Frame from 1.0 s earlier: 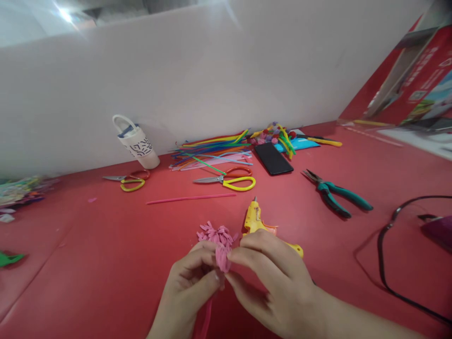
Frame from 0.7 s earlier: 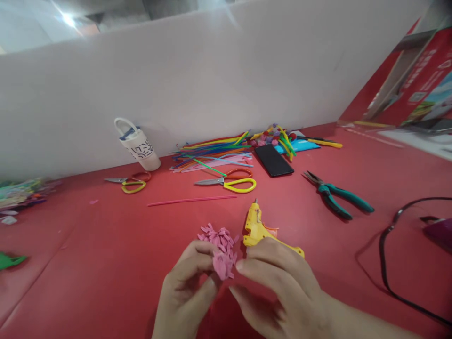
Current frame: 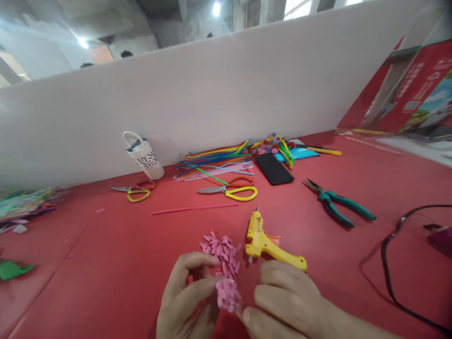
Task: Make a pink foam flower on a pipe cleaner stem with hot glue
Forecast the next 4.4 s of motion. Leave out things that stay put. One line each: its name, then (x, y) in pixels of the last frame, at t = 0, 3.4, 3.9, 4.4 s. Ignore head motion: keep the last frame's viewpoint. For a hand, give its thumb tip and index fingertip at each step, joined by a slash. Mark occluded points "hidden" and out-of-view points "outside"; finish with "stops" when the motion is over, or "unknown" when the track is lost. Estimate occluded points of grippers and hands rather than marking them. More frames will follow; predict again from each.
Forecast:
pink foam flower on pipe cleaner stem: (227, 295) (197, 253) (197, 253) (176, 237)
yellow hot glue gun: (259, 239) hidden hidden (256, 260)
left hand: (218, 286)/(228, 292) (205, 262)/(204, 256) (204, 261)/(203, 257) (186, 242)/(181, 247)

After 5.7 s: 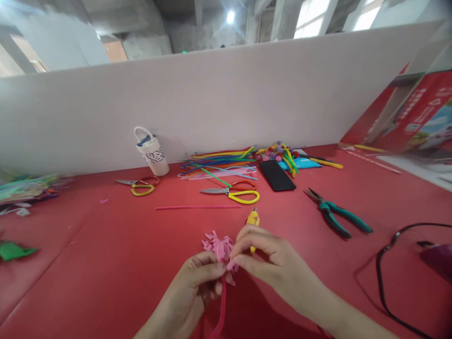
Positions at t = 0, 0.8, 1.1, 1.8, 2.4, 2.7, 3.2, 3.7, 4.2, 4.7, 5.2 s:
pink foam flower on pipe cleaner stem: (223, 258) (227, 262) (227, 263) (227, 265) (233, 299) (233, 300) (231, 271) (230, 266) (230, 267) (233, 269) (232, 270)
left hand: (228, 265)/(229, 266) (233, 273)/(234, 272) (238, 276)/(234, 273) (235, 278)/(231, 277) (235, 288)/(244, 295) unknown
right hand: (237, 253)/(237, 265) (243, 255)/(236, 253) (241, 267)/(234, 261) (247, 274)/(241, 266) (265, 288)/(252, 315) (247, 288)/(246, 315) (249, 279)/(240, 272) (252, 267)/(244, 259) (248, 267)/(240, 259) (246, 275)/(237, 262) (242, 274)/(235, 264)

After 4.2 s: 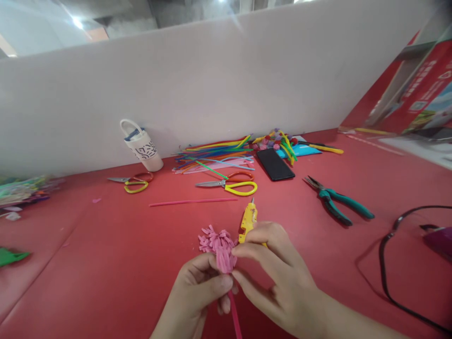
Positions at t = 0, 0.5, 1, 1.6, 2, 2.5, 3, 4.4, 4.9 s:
left hand: (236, 277)/(230, 279) (239, 281)/(230, 282) (235, 278)/(231, 281) (235, 276)/(229, 277) (236, 277)/(228, 281) (239, 281)/(231, 282) (235, 282)/(232, 282) (238, 281)/(235, 279) (240, 281)/(238, 273)
right hand: (244, 264)/(235, 257) (242, 273)/(231, 260) (238, 272)/(230, 262) (246, 268)/(238, 259) (243, 265)/(234, 257) (243, 271)/(231, 261) stops

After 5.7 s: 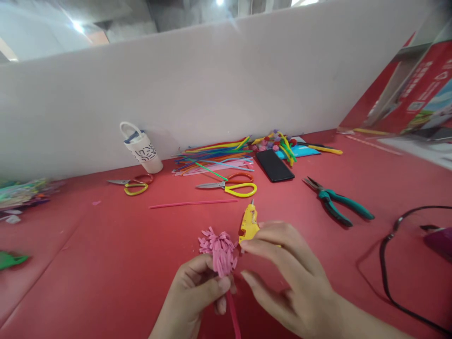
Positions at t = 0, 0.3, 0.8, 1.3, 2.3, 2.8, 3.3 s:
pink foam flower on pipe cleaner stem: (224, 266) (208, 249) (204, 242) (200, 238) (237, 298) (228, 280) (231, 275)
yellow hot glue gun: (249, 225) (249, 225) (250, 232) (253, 272) (276, 296) (276, 298) (262, 284)
left hand: (234, 279)/(231, 278) (216, 256)/(216, 262) (206, 248)/(206, 260) (203, 245)/(205, 255) (240, 296)/(245, 302) (232, 290)/(238, 292) (239, 292)/(247, 284)
right hand: (255, 266)/(244, 250) (261, 246)/(256, 242) (277, 242)/(263, 238) (250, 271)/(253, 273) (249, 288)/(246, 297) (252, 293)/(250, 297) (241, 274)/(241, 274)

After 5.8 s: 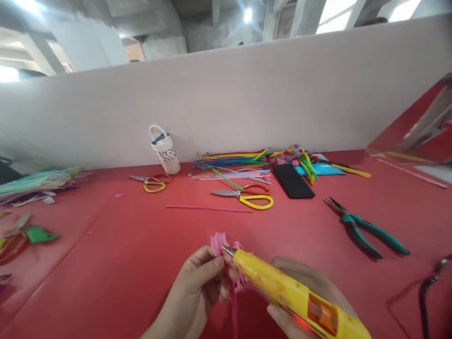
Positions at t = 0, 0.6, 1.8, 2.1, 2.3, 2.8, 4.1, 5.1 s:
pink foam flower on pipe cleaner stem: (220, 249) (219, 248) (216, 245) (215, 244) (208, 237) (213, 239) (240, 267) (244, 273)
yellow hot glue gun: (296, 295) (285, 296) hidden hidden (275, 250) (273, 233) stops
left hand: (227, 258)/(228, 256) (224, 257)/(226, 255) (221, 255)/(221, 257) (221, 252)/(219, 255) (214, 247)/(211, 250) (217, 249)/(213, 250) (244, 276)/(245, 281) (247, 285)/(250, 287)

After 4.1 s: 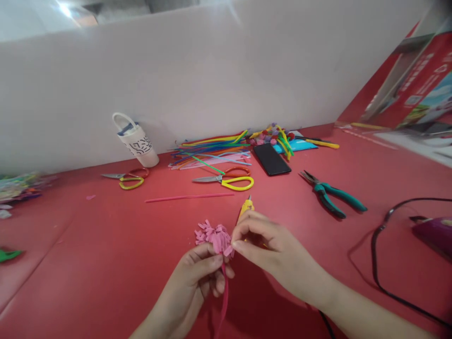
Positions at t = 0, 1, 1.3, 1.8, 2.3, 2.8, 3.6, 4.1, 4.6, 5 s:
pink foam flower on pipe cleaner stem: (220, 249) (224, 254) (221, 251) (221, 253) (221, 252) (221, 253) (221, 253) (221, 259) (222, 285) (226, 285)
left hand: (224, 257)/(225, 261) (228, 264)/(231, 265) (224, 262)/(228, 263) (227, 266)/(230, 265) (227, 265)/(229, 262) (227, 263)/(230, 261) (231, 266)/(230, 267) (230, 270)/(229, 273) (225, 284)/(231, 278) (226, 289)/(242, 284)
right hand: (238, 243)/(237, 253) (236, 244)/(232, 255) (240, 252)/(229, 246) (236, 259)/(226, 250) (233, 258)/(224, 247) (237, 258)/(225, 246) (236, 259)/(226, 248) (239, 265)/(230, 257) (252, 289)/(239, 296) (254, 293)/(241, 294)

